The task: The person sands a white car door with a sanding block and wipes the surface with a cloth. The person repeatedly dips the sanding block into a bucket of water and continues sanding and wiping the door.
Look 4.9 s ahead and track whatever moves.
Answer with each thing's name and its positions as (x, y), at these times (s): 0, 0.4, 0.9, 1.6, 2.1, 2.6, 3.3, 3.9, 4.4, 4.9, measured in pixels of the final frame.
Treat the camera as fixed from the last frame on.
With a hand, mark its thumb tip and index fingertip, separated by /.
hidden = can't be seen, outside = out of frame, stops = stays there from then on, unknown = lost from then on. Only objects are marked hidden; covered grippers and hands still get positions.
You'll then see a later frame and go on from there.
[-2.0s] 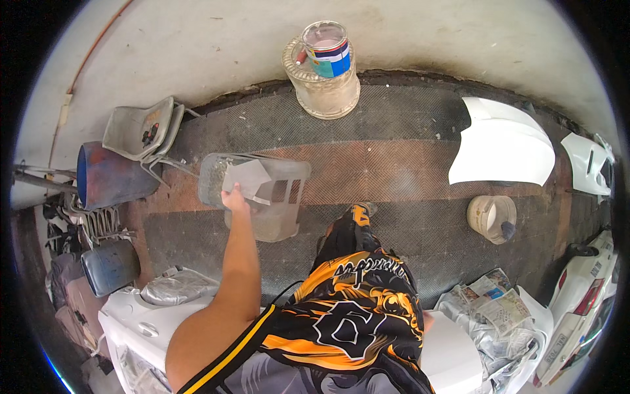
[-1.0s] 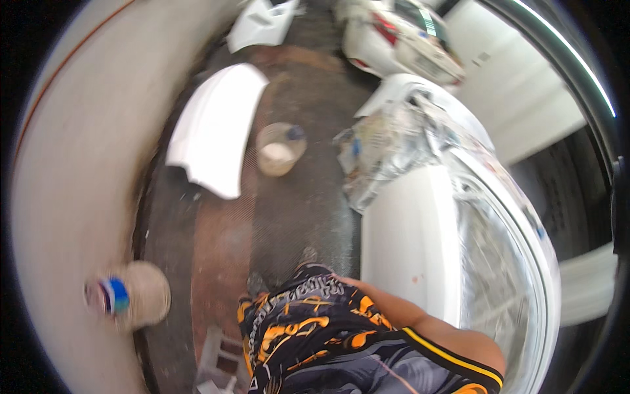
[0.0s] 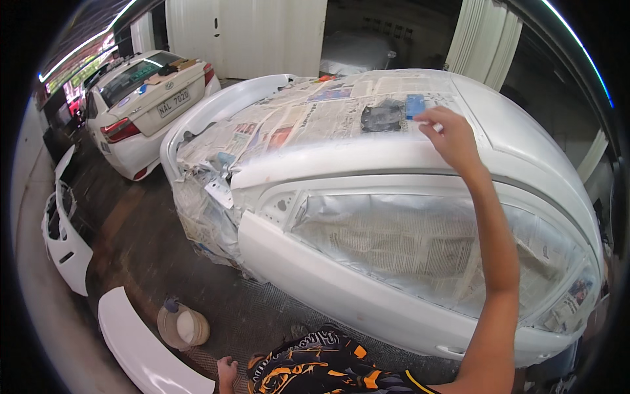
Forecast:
olive and black sandpaper sheet: (381, 118) (381, 118) (372, 119) (230, 264) (250, 271) (358, 321) (385, 306) (355, 293) (315, 286) (275, 302)
blue sanding block: (414, 106) (414, 106) (414, 106) (414, 106) (414, 106) (414, 106) (387, 90) (396, 95) (280, 248) (251, 307)
left hand: (236, 364)/(229, 359) (223, 350)/(219, 347) (210, 308)/(204, 298) (221, 264)/(224, 259) (230, 254)/(234, 247) (409, 106)/(399, 106) (388, 81)/(386, 86) (391, 83)/(399, 90) (285, 260)/(278, 222) (257, 324)/(250, 288)
right hand: (423, 133)/(416, 122) (416, 109)/(418, 105) (379, 109)/(373, 93) (248, 263)/(246, 261) (264, 273)/(264, 269) (365, 331)/(377, 318) (398, 315)/(403, 301) (371, 299)/(372, 284) (329, 294)/(334, 280) (266, 315)/(264, 304)

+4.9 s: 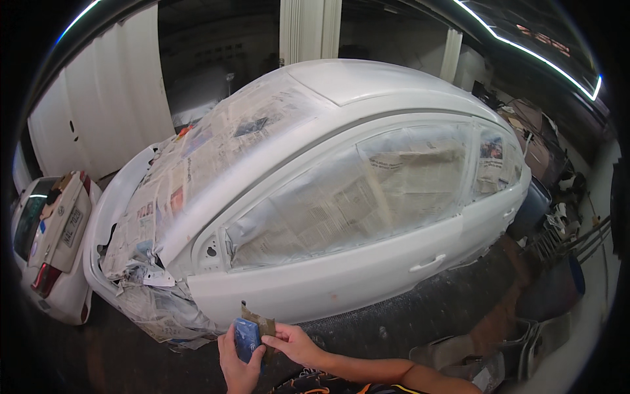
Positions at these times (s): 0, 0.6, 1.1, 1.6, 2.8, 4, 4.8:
olive and black sandpaper sheet: (261, 325) (272, 339) (270, 327) (266, 318) (229, 363) outside outside
blue sanding block: (247, 339) (248, 348) (246, 335) (244, 328) (233, 379) outside outside
left hand: (263, 350)/(234, 327) (265, 358)/(235, 338) (262, 344)/(232, 322) (261, 338)/(228, 316) (223, 375)/(216, 363) outside outside
right hand: (262, 337)/(255, 331) (273, 345)/(267, 340) (273, 331)/(268, 330) (267, 322)/(264, 321) (233, 369)/(229, 360) (285, 336)/(289, 335) (248, 377)/(251, 372)

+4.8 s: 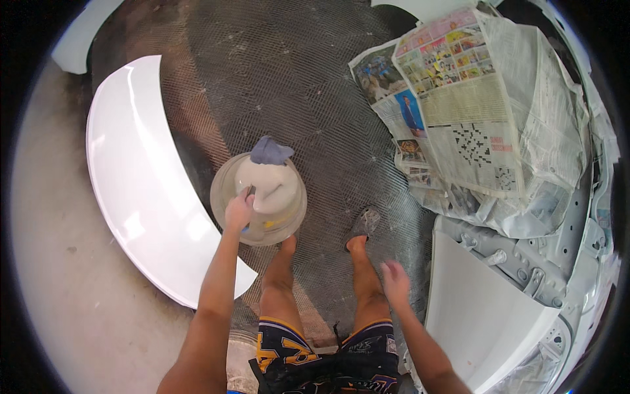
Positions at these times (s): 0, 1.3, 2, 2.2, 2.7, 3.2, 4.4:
olive and black sandpaper sheet: (247, 195) (187, 212) (494, 363) (521, 366) (583, 320) stops
blue sanding block: (246, 202) (186, 207) (498, 360) (524, 363) (584, 319) stops
gray cloth: (270, 152) (440, 364) (497, 369) (517, 368) (515, 375) (486, 378) (555, 339)
left hand: (253, 190)/(255, 192) (204, 190)/(214, 159) (508, 316)/(536, 287) (514, 371)/(534, 358) (578, 315)/(581, 329) (576, 314)/(576, 329) (577, 318)/(576, 333)
right hand: (382, 268)/(385, 260) (460, 363)/(459, 350) (506, 367)/(509, 353) (525, 365)/(528, 352) (513, 378)/(521, 366) (483, 385)/(493, 374) (557, 342)/(551, 332)

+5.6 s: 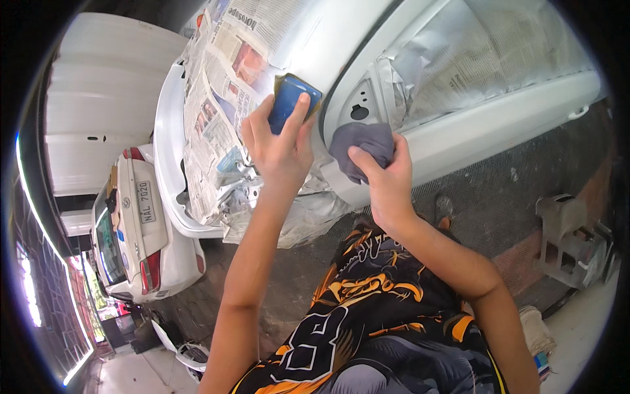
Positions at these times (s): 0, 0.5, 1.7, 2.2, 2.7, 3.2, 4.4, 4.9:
olive and black sandpaper sheet: (294, 103) (300, 109) (286, 127) (288, 117) (290, 105) (291, 110) (283, 114) (282, 121)
blue sanding block: (293, 105) (300, 112) (286, 129) (288, 119) (289, 107) (292, 112) (282, 115) (284, 123)
gray cloth: (361, 150) (413, 167) (424, 193) (432, 183) (431, 192) (427, 187) (464, 191) (463, 190)
right hand: (357, 150)/(378, 136) (415, 164)/(421, 151) (442, 182)/(419, 166) (452, 171)/(431, 158) (453, 175)/(425, 166) (451, 171)/(427, 164) (490, 180)/(465, 165) (489, 176)/(465, 159)

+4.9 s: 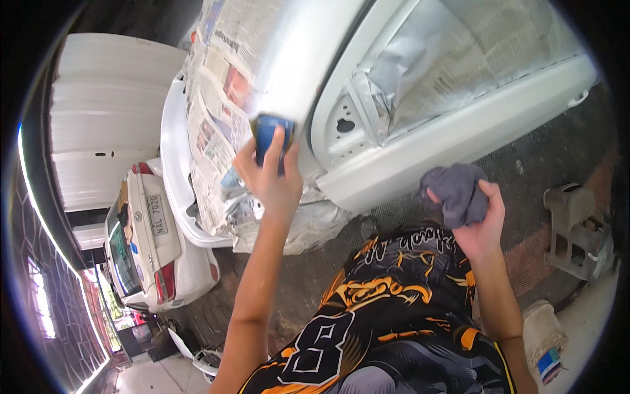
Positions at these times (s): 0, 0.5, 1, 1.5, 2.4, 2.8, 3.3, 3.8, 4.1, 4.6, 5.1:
olive and black sandpaper sheet: (272, 141) (268, 143) (280, 138) (284, 114) (231, 263) (230, 256) (276, 220) (298, 203) (280, 142) (282, 135) (290, 115)
blue sanding block: (274, 143) (270, 145) (281, 139) (286, 116) (222, 259) (239, 247) (265, 227) (298, 203) (280, 143) (282, 136) (291, 116)
gray cloth: (456, 194) (464, 192) (467, 197) (435, 187) (316, 108) (291, 212) (348, 201) (379, 193) (430, 199) (460, 198) (449, 192)
left hand: (294, 143)/(284, 126) (299, 135)/(281, 117) (304, 143)/(289, 125) (297, 133)/(281, 113) (216, 263)/(202, 255) (210, 259)/(210, 235) (246, 209)/(276, 187) (307, 217)/(300, 193) (294, 153)/(291, 135) (298, 148)/(296, 131) (300, 143)/(298, 126)
right hand: (482, 178)/(457, 162) (492, 177)/(467, 161) (496, 185)/(473, 170) (437, 194)/(433, 162) (310, 143)/(293, 128) (300, 222)/(283, 212) (336, 188)/(339, 180) (383, 167)/(375, 156) (439, 172)/(427, 163) (481, 171)/(467, 164) (474, 173)/(452, 164)

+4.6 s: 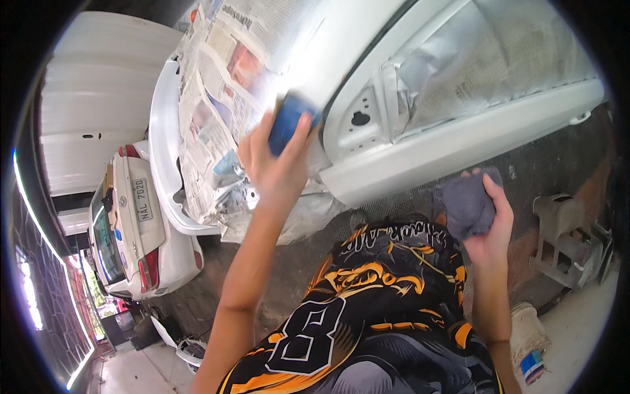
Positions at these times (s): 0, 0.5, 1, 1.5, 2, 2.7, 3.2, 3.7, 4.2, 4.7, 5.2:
olive and black sandpaper sheet: (292, 122) (303, 101) (288, 134) (233, 195) (221, 235) (307, 104) (303, 107) (304, 121) stops
blue sanding block: (292, 124) (304, 103) (289, 135) (233, 195) (219, 232) (307, 107) (306, 108) (306, 122) (310, 118) stops
gray cloth: (469, 203) (458, 196) (458, 204) (375, 104) (311, 97) (381, 176) (495, 208) (523, 191) (524, 195) (532, 187) (532, 190)
left hand: (307, 138)/(310, 120) (310, 132)/(312, 115) (309, 134)/(315, 118) (252, 203)/(232, 187) (240, 239)/(217, 228) (320, 133)/(323, 107) (325, 112)/(335, 92) (322, 122)/(332, 100) (327, 116)/(338, 95) stops
right hand: (491, 179)/(477, 171) (484, 180)/(463, 169) (490, 181)/(450, 171) (372, 117)/(366, 80) (320, 107)/(311, 90) (374, 189)/(374, 167) (491, 202)/(490, 187) (519, 189)/(515, 171) (522, 192)/(514, 175) (530, 184)/(521, 169) (531, 188)/(521, 169)

